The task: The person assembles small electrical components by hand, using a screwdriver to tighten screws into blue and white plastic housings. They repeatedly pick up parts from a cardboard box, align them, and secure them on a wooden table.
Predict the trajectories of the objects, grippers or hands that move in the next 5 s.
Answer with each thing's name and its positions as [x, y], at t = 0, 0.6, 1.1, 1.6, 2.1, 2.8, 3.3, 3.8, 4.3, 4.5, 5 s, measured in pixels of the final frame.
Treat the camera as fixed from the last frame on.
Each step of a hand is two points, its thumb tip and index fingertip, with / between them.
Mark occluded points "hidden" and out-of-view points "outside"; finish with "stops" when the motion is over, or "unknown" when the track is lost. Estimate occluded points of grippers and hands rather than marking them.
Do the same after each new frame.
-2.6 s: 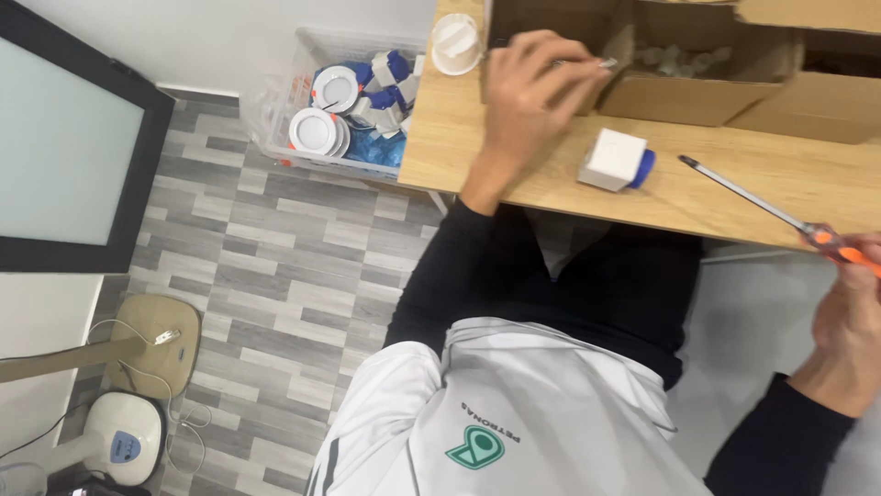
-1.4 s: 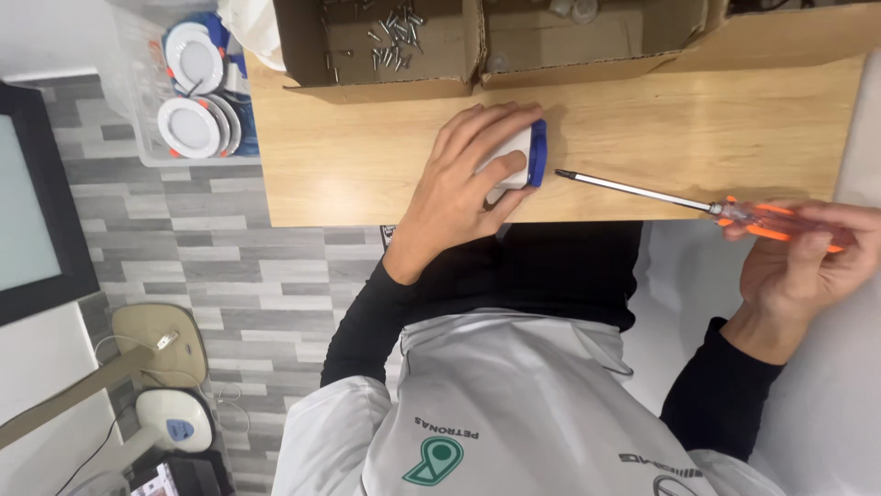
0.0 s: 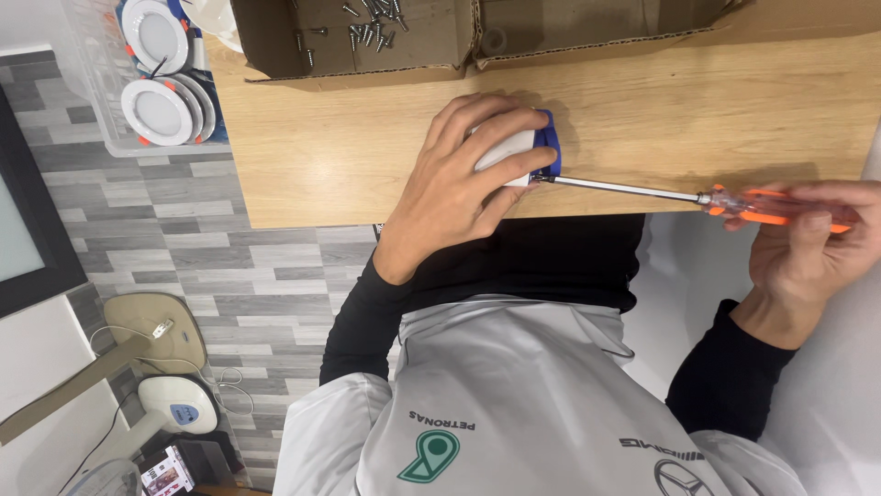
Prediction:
right hand: [816, 214]/[802, 193] [771, 201]/[771, 189] [807, 195]/[751, 185] [742, 220]/[779, 193] [738, 222]/[770, 211] [742, 226]/[777, 206] [736, 220]/[767, 203] [755, 206]/[773, 198] [752, 207]/[778, 183] [739, 220]/[782, 203] [748, 219]/[755, 200]

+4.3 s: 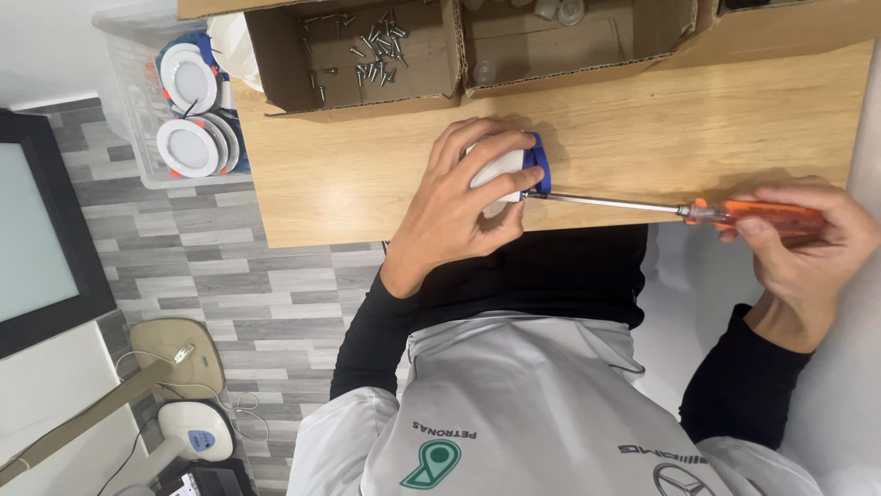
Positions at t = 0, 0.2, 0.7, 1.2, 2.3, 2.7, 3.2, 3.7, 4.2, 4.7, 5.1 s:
orange-handled screwdriver: [684, 211] [687, 209] [683, 212] [706, 219] [697, 161] [702, 172] [746, 194] [746, 194] [746, 194] [746, 194] [656, 176]
white plastic housing: [497, 171] [496, 170] [499, 168] [496, 172] [504, 178] [510, 178] [538, 177] [515, 178] stops
blue socket with flip lid: [537, 164] [536, 164] [537, 162] [532, 162] [532, 172] [527, 177] [519, 172] [564, 187] [615, 210] [304, 266] hidden
black rubber gasket: hidden hidden hidden hidden hidden hidden hidden [592, 191] [645, 183] hidden hidden
left hand: [521, 197]/[539, 177] [518, 195]/[537, 177] [522, 190]/[536, 177] [539, 194]/[529, 190] [521, 204]/[562, 154] [533, 214]/[569, 148] [533, 228]/[548, 157] [578, 247]/[592, 183] [624, 250]/[619, 218] unknown
right hand: [738, 216]/[762, 193] [727, 229]/[766, 211] [735, 228]/[741, 210] [760, 242]/[778, 230] [721, 175]/[746, 164] [700, 178]/[731, 161] [586, 163]/[571, 134] [587, 146]/[580, 132] [702, 145]/[701, 147] outside [624, 166]/[638, 133]

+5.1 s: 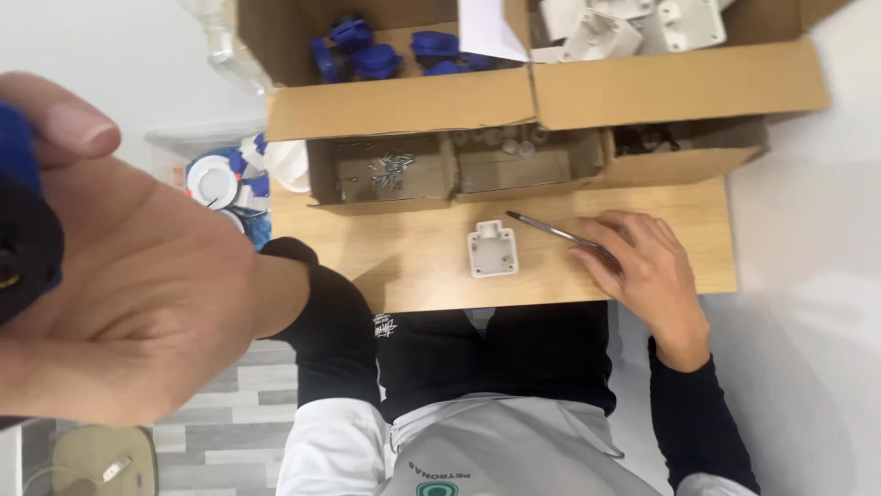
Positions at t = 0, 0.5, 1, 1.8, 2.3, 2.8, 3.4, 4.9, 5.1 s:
orange-handled screwdriver: [592, 247] [635, 228] [622, 102] outside outside [564, 45] [557, 32] [532, 80] [553, 33]
blue socket with flip lid: [21, 220] outside outside outside outside outside outside [284, 6] outside
left hand: [164, 298]/[68, 190] outside outside outside outside outside outside [196, 47]/[309, 11] outside
right hand: [573, 248]/[579, 224] [643, 231]/[638, 216] [654, 65]/[646, 112] outside outside [590, 73]/[550, 41] [615, 20]/[559, 48] [563, 106]/[529, 81] [586, 23]/[556, 43]

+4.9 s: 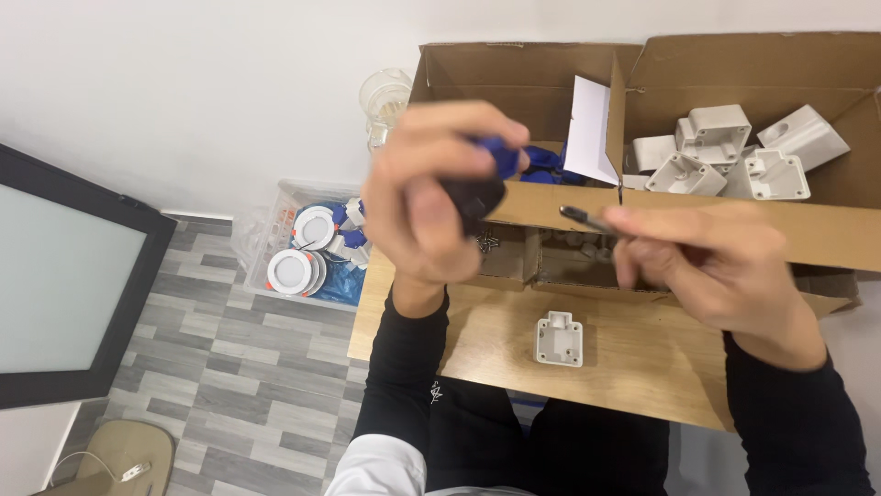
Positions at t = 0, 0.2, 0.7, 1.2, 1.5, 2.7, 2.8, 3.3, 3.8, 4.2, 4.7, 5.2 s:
orange-handled screwdriver: [619, 230] [636, 202] [663, 217] [594, 204] [640, 200] [663, 199] [622, 193] [722, 167] [735, 245] [711, 221] [807, 182] [663, 234]
blue socket with flip lid: [478, 176] [481, 164] [539, 170] [518, 148] [516, 156] [550, 158] [542, 156] [525, 105] [607, 175] [648, 156] [626, 170] [624, 166]
left hand: [433, 196]/[485, 175] [428, 123]/[483, 132] [500, 121]/[549, 132] [501, 107]/[535, 122] [509, 162]/[535, 131] [519, 99]/[559, 128] [514, 103]/[551, 124] [515, 126]/[532, 47] [635, 232]/[637, 107] [628, 206]/[690, 89] [608, 128]/[696, 106] [597, 127]/[680, 91]
right hand: [639, 242]/[612, 220] [664, 186]/[638, 198] [630, 193]/[618, 213] [614, 205]/[579, 193] [658, 199]/[624, 183] [684, 186]/[607, 180] [638, 185]/[603, 173] [706, 153]/[713, 122] [640, 238]/[696, 155] [651, 190]/[686, 130] [732, 196]/[686, 141] [597, 214]/[653, 152]

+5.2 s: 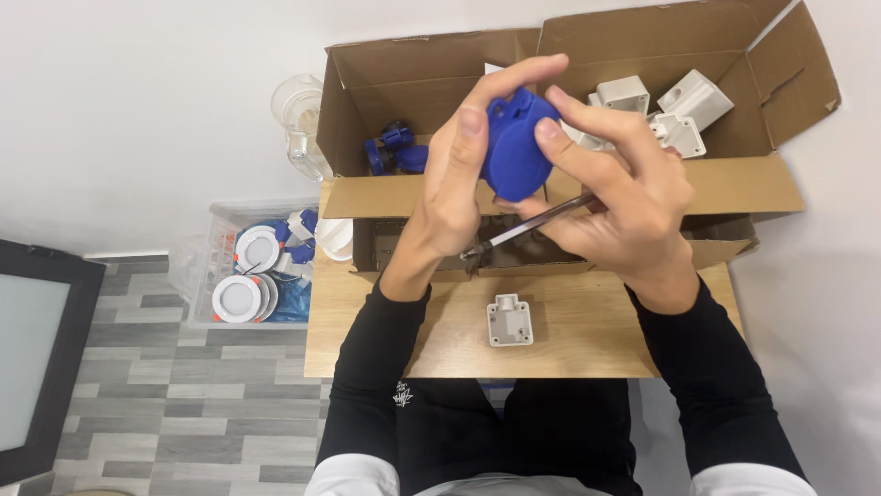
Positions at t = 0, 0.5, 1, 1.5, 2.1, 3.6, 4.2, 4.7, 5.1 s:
orange-handled screwdriver: [567, 207] [664, 174] [592, 177] [657, 119] [594, 167] [513, 420] [528, 390] [536, 373] [545, 321]
blue socket with flip lid: [519, 146] [493, 168] [523, 133] [495, 155] [511, 118] [392, 58] [412, 66] [382, 95] [403, 85]
left hand: [476, 112]/[556, 68] [443, 115]/[554, 117] [478, 120]/[556, 68] [425, 97]/[556, 109] [486, 125]/[532, 60] [416, 57]/[387, 35] [440, 91]/[398, 33] [385, 50]/[384, 48] [425, 105]/[418, 54]
right hand: [507, 196]/[545, 130] [579, 207]/[565, 149] [514, 173]/[550, 132] [622, 115]/[557, 126] [536, 161]/[556, 114] outside outside/[606, 481] [520, 406]/[529, 380] [533, 364]/[510, 308]

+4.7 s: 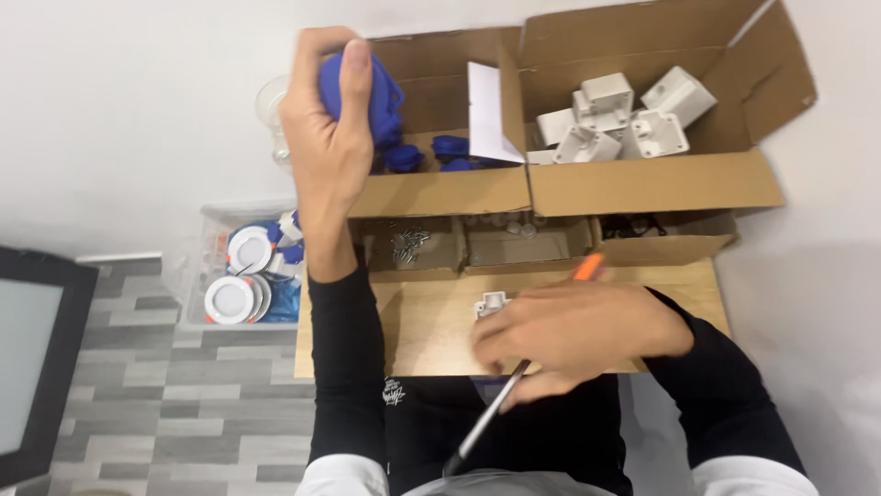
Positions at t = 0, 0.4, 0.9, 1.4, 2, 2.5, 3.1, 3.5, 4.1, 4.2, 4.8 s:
orange-handled screwdriver: [520, 372] [534, 319] [532, 308] [589, 263] [639, 248] [635, 236] [647, 230] [665, 241] [643, 260] [651, 259] [641, 269]
white plastic housing: [491, 309] [495, 323] [496, 321] [531, 251] [572, 190] [556, 173] [567, 185] [570, 182] [563, 169] [566, 168] [549, 212]
blue socket with flip lid: [362, 96] [385, 85] [416, 133] hidden hidden hidden hidden hidden hidden hidden hidden
left hand: [363, 52]/[364, 49] [408, 105]/[399, 55] [439, 85]/[397, 50] [497, 180]/[514, 133] [551, 240]/[586, 109] [562, 274]/[543, 91] [555, 214]/[542, 141] [544, 207]/[555, 140] [574, 225]/[538, 123] [579, 229]/[538, 127] [572, 244]/[553, 159]
right hand: [504, 404]/[513, 379] [522, 362]/[499, 306] [520, 347]/[493, 298] [550, 286]/[522, 211] [578, 210]/[598, 156] [553, 242]/[614, 126] [577, 219]/[635, 103] [589, 198]/[635, 154] [580, 212]/[615, 193] [560, 238]/[633, 187] [557, 286]/[634, 151]

